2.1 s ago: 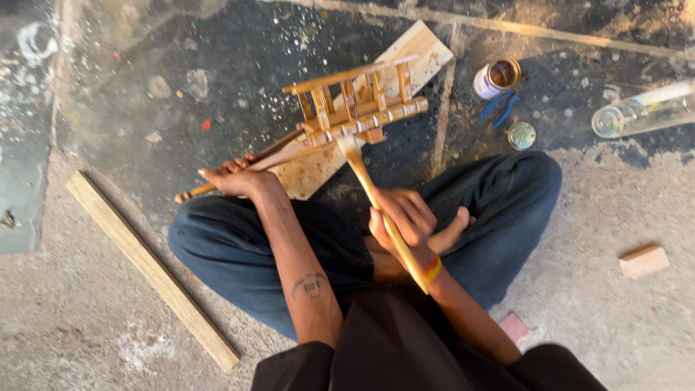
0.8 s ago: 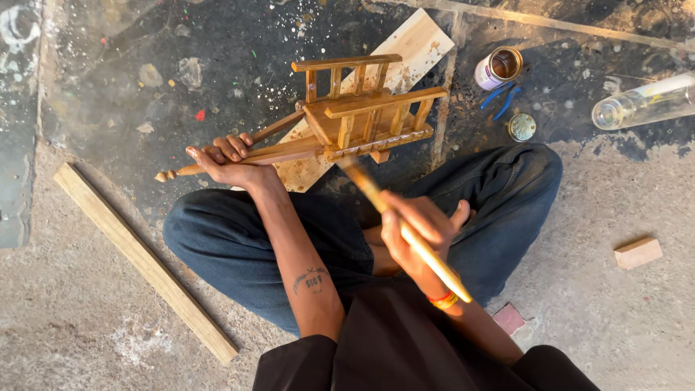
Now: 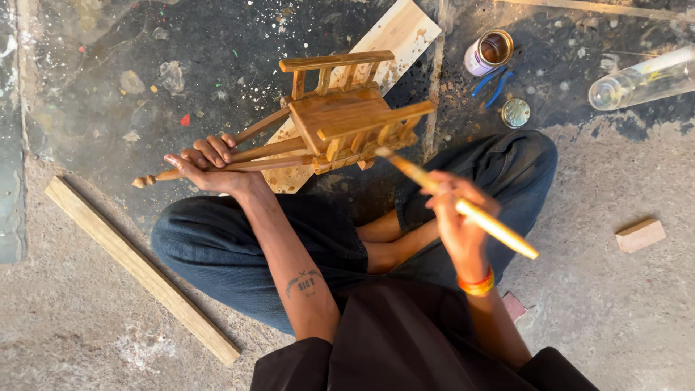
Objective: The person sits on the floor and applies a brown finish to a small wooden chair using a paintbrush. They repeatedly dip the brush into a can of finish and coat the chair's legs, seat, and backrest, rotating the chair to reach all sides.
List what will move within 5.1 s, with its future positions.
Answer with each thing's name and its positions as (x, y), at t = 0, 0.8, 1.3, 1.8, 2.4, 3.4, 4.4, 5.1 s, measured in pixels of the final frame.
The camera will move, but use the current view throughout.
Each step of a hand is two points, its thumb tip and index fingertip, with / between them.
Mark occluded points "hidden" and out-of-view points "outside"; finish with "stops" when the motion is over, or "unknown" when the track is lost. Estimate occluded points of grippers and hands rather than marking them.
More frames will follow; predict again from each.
small wooden chair-like cart model: (339, 117) (339, 119) (341, 118) (341, 118) (342, 118) (342, 124) (334, 134) (333, 134)
long wooden paintbrush: (458, 202) (479, 177) (445, 198) (426, 203) (412, 227) (563, 88) (418, 106) (509, 90)
left hand: (165, 164)/(202, 168) (163, 161)/(202, 169) (163, 160)/(202, 169) (167, 160)/(206, 168) (169, 158)/(206, 165) (182, 180)/(219, 146) (183, 182)/(211, 157) (179, 180)/(213, 159)
right hand: (440, 182)/(435, 172) (462, 165)/(456, 156) (421, 182)/(414, 173) (405, 190)/(400, 178) (384, 207)/(378, 197) (537, 71)/(538, 70) (391, 93)/(394, 88) (484, 72)/(489, 70)

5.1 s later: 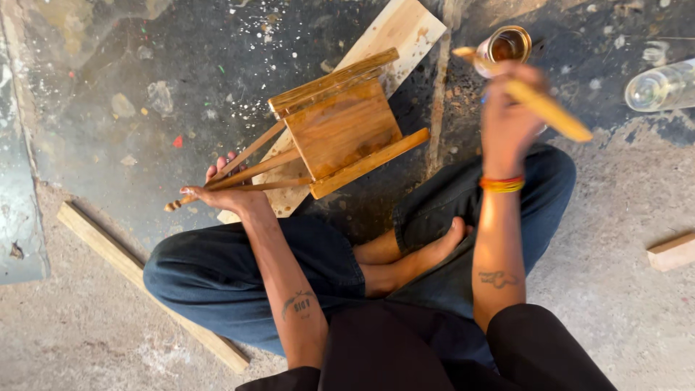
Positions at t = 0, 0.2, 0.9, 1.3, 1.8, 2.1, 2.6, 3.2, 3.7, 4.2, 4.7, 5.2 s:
small wooden chair-like cart model: (335, 137) (336, 134) (338, 132) (332, 135) (328, 136) (326, 137) (330, 133) (322, 140) (338, 108) (340, 126) (338, 121) (321, 120)
long wooden paintbrush: (523, 93) (554, 74) (562, 110) (378, 144) (378, 143) (373, 143) (400, 133) (350, 156) (335, 161) (364, 183) (640, 108) (567, 41)
left hand: (180, 195)/(213, 171) (183, 196)/(213, 172) (186, 202)/(217, 172) (188, 202)/(218, 174) (185, 200)/(215, 172) (186, 201)/(215, 172) (188, 202)/(216, 173) (185, 201)/(218, 171) (196, 193)/(226, 165) (200, 188)/(230, 155) (179, 202)/(199, 168) (167, 210)/(179, 177)
right hand: (494, 73)/(500, 70) (531, 53)/(540, 56) (521, 93)/(529, 87) (360, 129)/(361, 116) (354, 128)/(355, 116) (352, 127)/(354, 117) (379, 114)/(380, 106) (329, 143)/(331, 132) (308, 145)/(311, 134) (322, 160)/(321, 147) (603, 77)/(606, 67) (537, 37)/(548, 36)

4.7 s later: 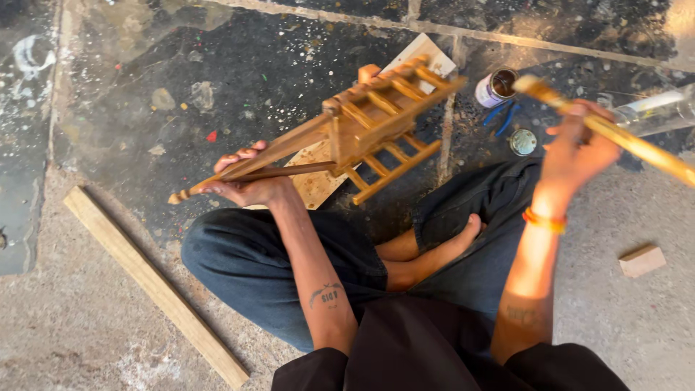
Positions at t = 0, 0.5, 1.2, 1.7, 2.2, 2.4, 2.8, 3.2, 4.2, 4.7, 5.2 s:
small wooden chair-like cart model: (364, 133) (345, 133) (334, 124) (335, 130) (350, 140) (359, 146) (365, 149) stops
long wooden paintbrush: (606, 128) (540, 91) (558, 101) (568, 123) (499, 131) (492, 147) (490, 155) (505, 168) (471, 169) (480, 177) (560, 158)
left hand: (207, 193)/(232, 163) (197, 198)/(211, 169) (177, 208)/(199, 175) (175, 214)/(199, 184) (174, 217)/(210, 189) (179, 219)/(220, 191) (189, 212)/(233, 189) (194, 209)/(238, 184) (191, 210)/(234, 188) (187, 210)/(230, 188) (185, 212)/(225, 189)
right hand: (578, 106)/(578, 99) (518, 87)/(526, 87) (528, 92)/(534, 91) (547, 117)/(555, 108) (469, 126)/(468, 113) (447, 138)/(447, 128) (447, 142)/(447, 136) (435, 148)/(436, 149) (424, 154)/(427, 150) (438, 153)/(440, 150) (515, 135)/(513, 140)

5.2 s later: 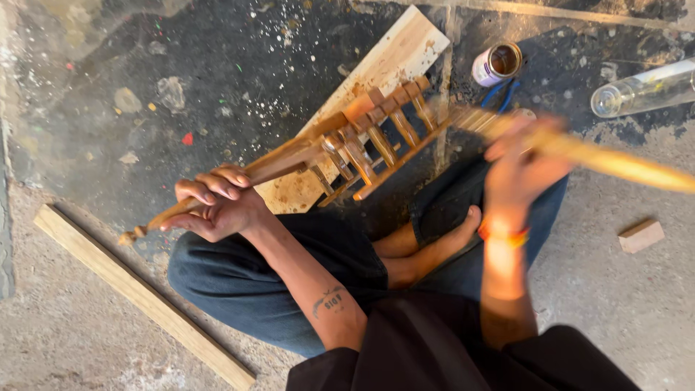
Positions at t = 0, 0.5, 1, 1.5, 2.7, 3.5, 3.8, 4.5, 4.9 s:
long wooden paintbrush: (565, 147) (552, 65) (566, 100) (499, 145) (508, 137) (504, 148) (494, 145) (487, 186) (486, 146)
right hand: (516, 122)/(514, 128) (529, 53)/(534, 60) (564, 85)/(541, 95) (466, 126)/(466, 120) (463, 119)/(461, 114) (453, 126)/(451, 120) (454, 127)/(453, 124) (420, 159)/(423, 158) (444, 131)/(446, 126)

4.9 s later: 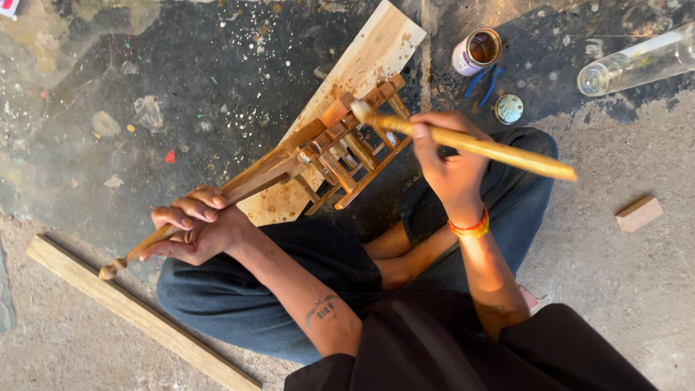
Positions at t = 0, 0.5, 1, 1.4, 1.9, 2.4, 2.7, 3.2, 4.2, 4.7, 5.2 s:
small wooden chair-like cart model: (329, 150) (330, 152) (328, 153) (301, 150) (278, 147) (271, 147) (272, 147) (294, 148) (328, 141) (333, 122) (344, 124)
long wooden paintbrush: (465, 141) (485, 108) (510, 71) (500, 72) (457, 90) (447, 83) (454, 76) (491, 43) (489, 132) (356, 238) (291, 244)
left hand: (144, 257)/(182, 224) (138, 264)/(179, 227) (138, 263)/(178, 229) (89, 236)/(133, 204) (78, 225)/(118, 202) (73, 225)/(116, 204) (73, 227)/(116, 207) (82, 224)/(129, 197) (118, 213)/(165, 185) (132, 215)/(172, 181) (153, 209)/(192, 172)
right hand: (422, 130)/(423, 124) (442, 99)/(444, 97) (459, 71)/(459, 69) (459, 68)/(449, 75) (430, 80)/(424, 78) (431, 72)/(418, 82) (439, 66)/(423, 79) (448, 42)/(439, 52) (437, 123)/(437, 117) (323, 199)/(328, 190) (305, 212)/(296, 185)

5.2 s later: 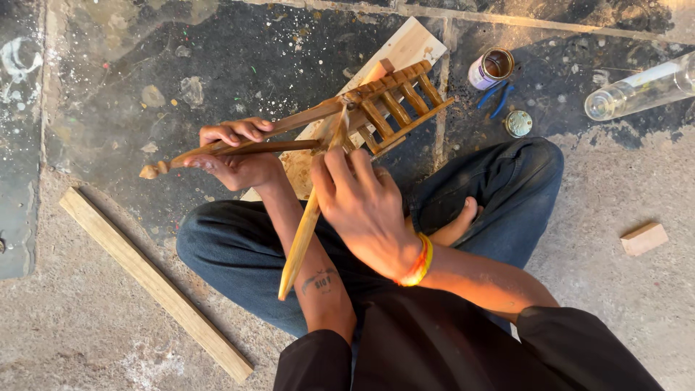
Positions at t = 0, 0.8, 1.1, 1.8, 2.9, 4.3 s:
small wooden chair-like cart model: (369, 115) (383, 111) (380, 107) (343, 117) (324, 135) (352, 132)
long wooden paintbrush: (313, 204) (341, 197) (356, 192) (560, 112) (525, 80) (545, 99)
left hand: (191, 168)/(230, 141) (206, 167)/(248, 137) (202, 169)/(242, 141) (184, 182)/(214, 161) (188, 201)/(214, 179) (213, 197)/(239, 173)
right hand: (329, 178)/(325, 149) (354, 181)/(350, 147) (349, 185)/(350, 153) (541, 92)/(544, 93) (512, 65)/(513, 60) (558, 78)/(539, 81)

